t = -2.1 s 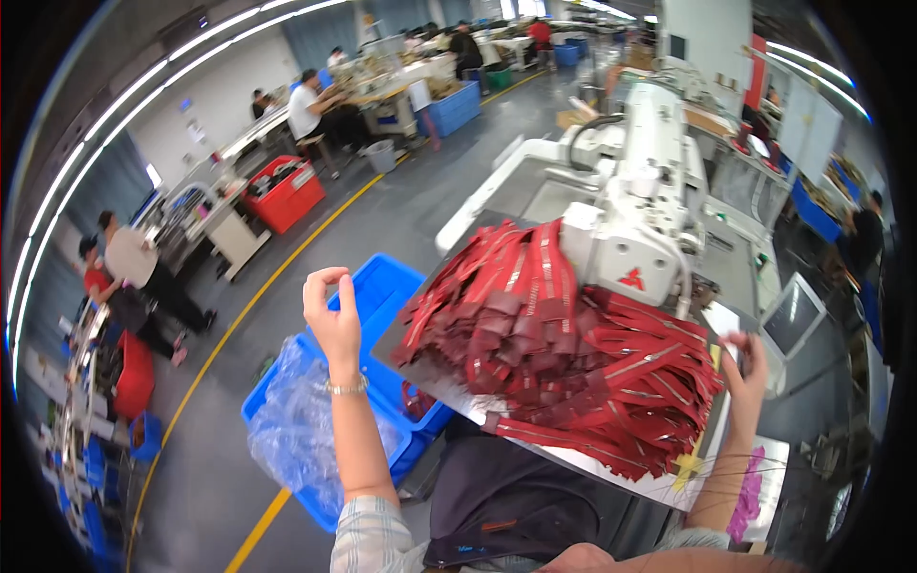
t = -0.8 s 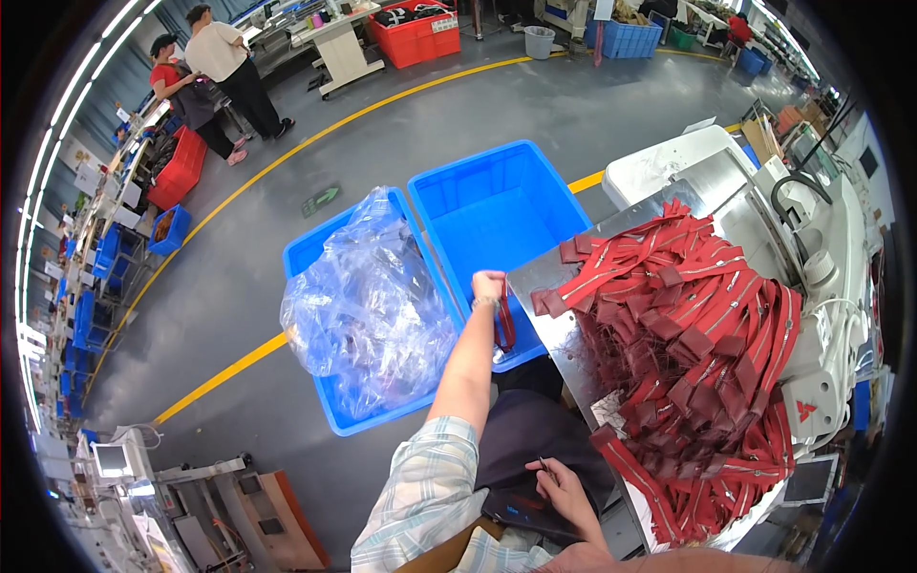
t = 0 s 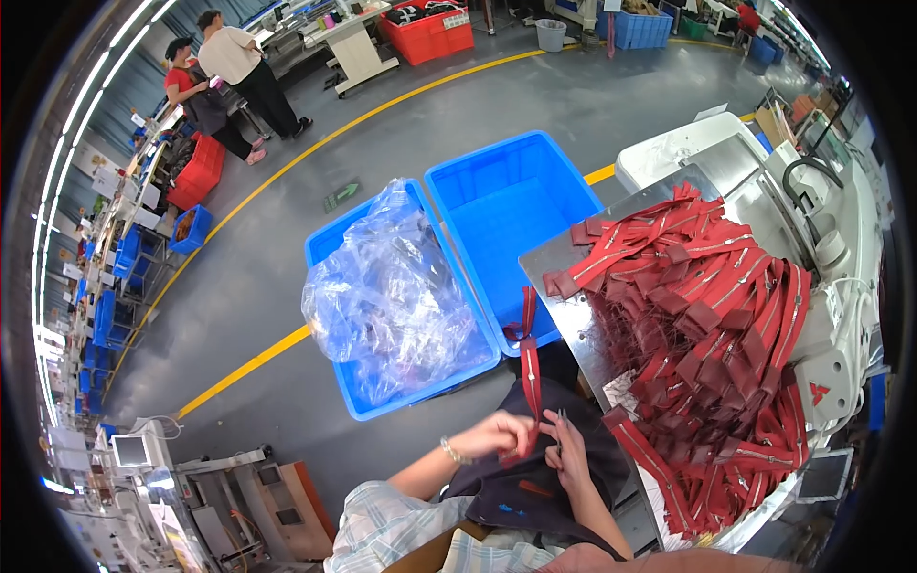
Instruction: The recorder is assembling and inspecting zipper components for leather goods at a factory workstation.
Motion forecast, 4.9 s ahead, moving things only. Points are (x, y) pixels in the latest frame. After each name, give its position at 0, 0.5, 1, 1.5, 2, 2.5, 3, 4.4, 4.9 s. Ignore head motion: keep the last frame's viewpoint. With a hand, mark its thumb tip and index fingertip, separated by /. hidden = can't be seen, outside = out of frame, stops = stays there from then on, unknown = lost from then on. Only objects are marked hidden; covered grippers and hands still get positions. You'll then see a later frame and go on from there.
metal thread snips: (562, 420) (551, 436) (529, 455) (517, 456) (512, 442) (528, 395) (516, 423) (530, 423) (533, 400)
red zipper with leather tabs: (530, 380) (524, 428) (508, 434) (496, 437) (493, 451) (489, 412) (478, 427) (487, 411) (482, 422)
red zipper with leather tabs: (524, 315) (524, 315) (524, 315) (524, 315) (524, 315) (506, 355) (523, 374) (508, 399) (499, 410)
left hand: (511, 451)/(516, 454) (507, 395)/(519, 390) (509, 375)/(519, 375) (509, 381)/(513, 375) (493, 371)/(497, 386) (494, 371)/(492, 383) (508, 406)/(491, 408) (505, 400)/(501, 407) (486, 391)/(491, 404)
right hand: (564, 420)/(549, 415) (530, 446)/(536, 429) (510, 468)/(518, 456) (501, 470)/(506, 461) (505, 452)/(506, 447) (538, 402)/(525, 405) (521, 403)/(508, 411) (538, 411)/(540, 420) (505, 415)/(507, 396)

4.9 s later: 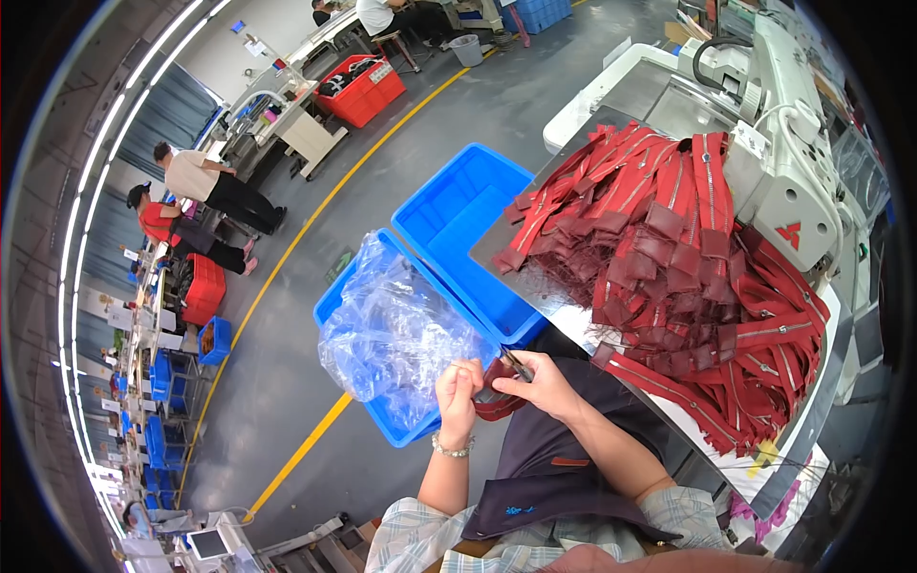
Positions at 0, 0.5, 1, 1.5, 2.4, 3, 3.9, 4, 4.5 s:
metal thread snips: (517, 365) (517, 380) (530, 390) (558, 453) (865, 359) hidden hidden hidden hidden
red zipper with leather tabs: (494, 407) (494, 419) (505, 420) (523, 445) (825, 322) (800, 286) hidden hidden hidden
red zipper with leather tabs: (491, 384) (485, 395) (509, 413) (532, 439) (816, 305) (793, 275) hidden hidden hidden
left hand: (465, 367)/(478, 379) (503, 385)/(493, 382) (538, 415)/(518, 417) (537, 403)/(508, 405) (780, 333)/(797, 329) (774, 336)/(787, 270) (754, 369)/(779, 301) (752, 369)/(777, 301) (713, 435)/(765, 394)
right hand: (495, 386)/(494, 369) (489, 399)/(504, 392) (505, 423)/(515, 388) (544, 483)/(529, 452) (843, 384)/(851, 350) (829, 310)/(831, 293) (802, 335)/(799, 321) (800, 334)/(797, 319) (822, 410)/(826, 382)

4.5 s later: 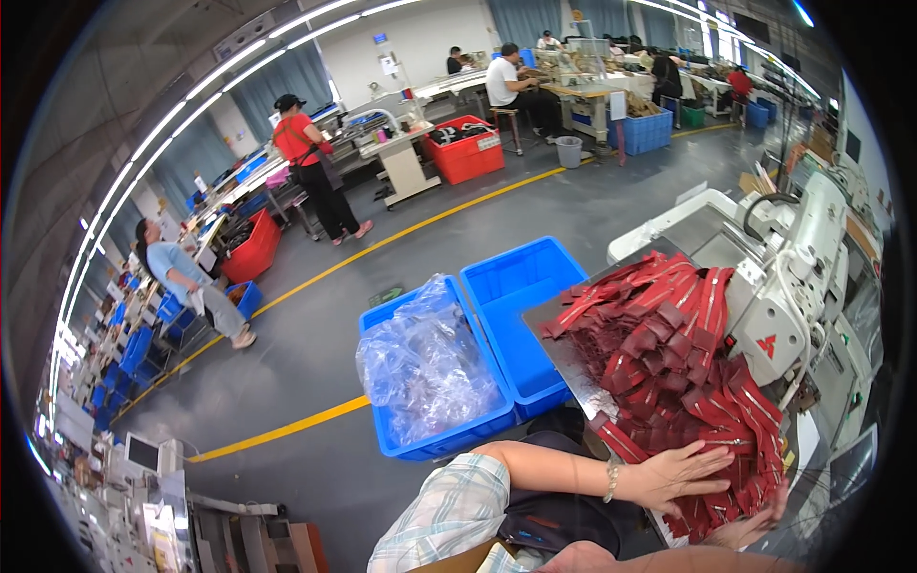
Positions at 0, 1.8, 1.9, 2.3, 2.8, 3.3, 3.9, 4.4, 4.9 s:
metal thread snips: hidden hidden hidden hidden hidden hidden (728, 570) (732, 549) hidden
left hand: (672, 519)/(727, 482) (627, 530)/(645, 522) (629, 529)/(646, 522) (573, 481)/(581, 475) (493, 437)/(490, 425) (515, 389)/(519, 384) (582, 449)/(594, 449) (630, 458)/(644, 456) (590, 308)/(594, 292)
right hand: (779, 509)/(787, 487) (654, 525)/(667, 508) (672, 520)/(679, 508) (647, 519)/(642, 510) (539, 484)/(539, 489) (556, 507)/(558, 509) (724, 567)/(744, 560) (725, 556)/(742, 547) (740, 518)/(764, 507)

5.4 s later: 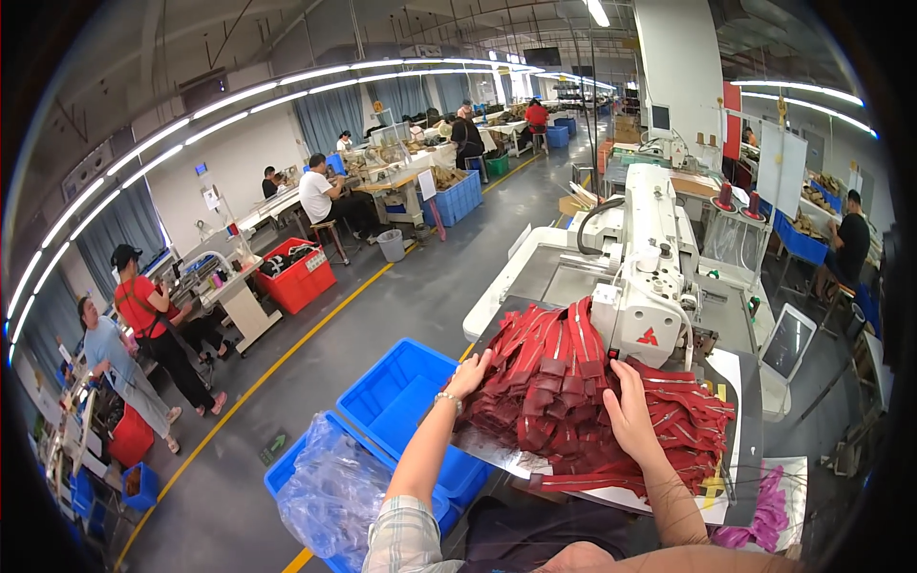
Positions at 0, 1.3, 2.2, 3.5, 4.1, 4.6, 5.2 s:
large bundle of red zippers: (542, 375) (534, 378) (501, 393) (422, 423) (410, 424) stops
smaller bundle of red zippers: (662, 430) (662, 430) (662, 430) (662, 430) (662, 430) (662, 430) (648, 443)
left hand: (490, 354)/(473, 352) (504, 361)/(507, 354) (453, 361)/(437, 369) (416, 421)/(414, 422) (419, 429)/(410, 427) (500, 360)/(500, 343) (664, 434)/(667, 379)
right hand: (607, 396)/(616, 366) (548, 381)/(553, 380) unknown

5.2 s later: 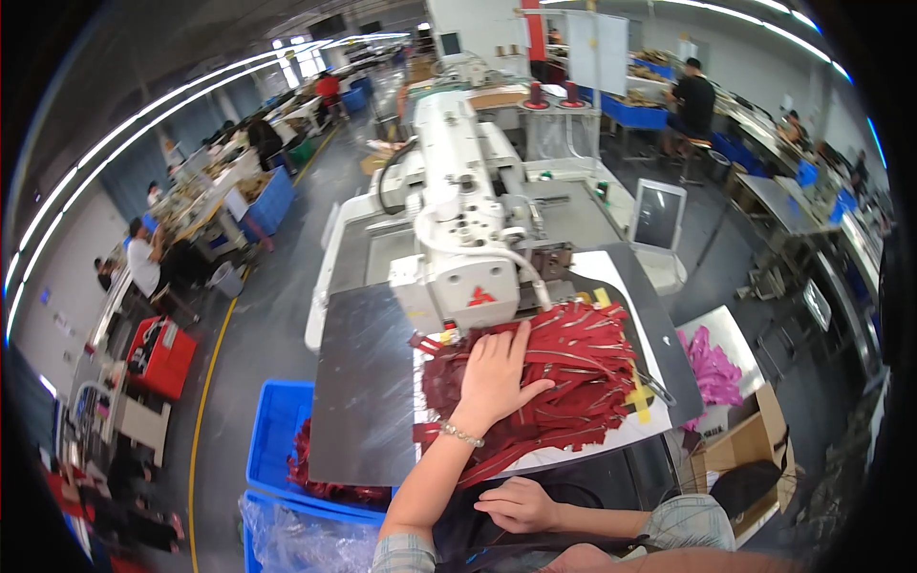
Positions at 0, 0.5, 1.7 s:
smaller bundle of red zippers: (542, 384) (539, 382) (536, 415)
left hand: (550, 382)/(524, 324) (557, 395)/(523, 346) (553, 437)/(538, 351)
right hand: (492, 511)/(480, 503) (527, 500)/(519, 494) (547, 480)/(532, 469)

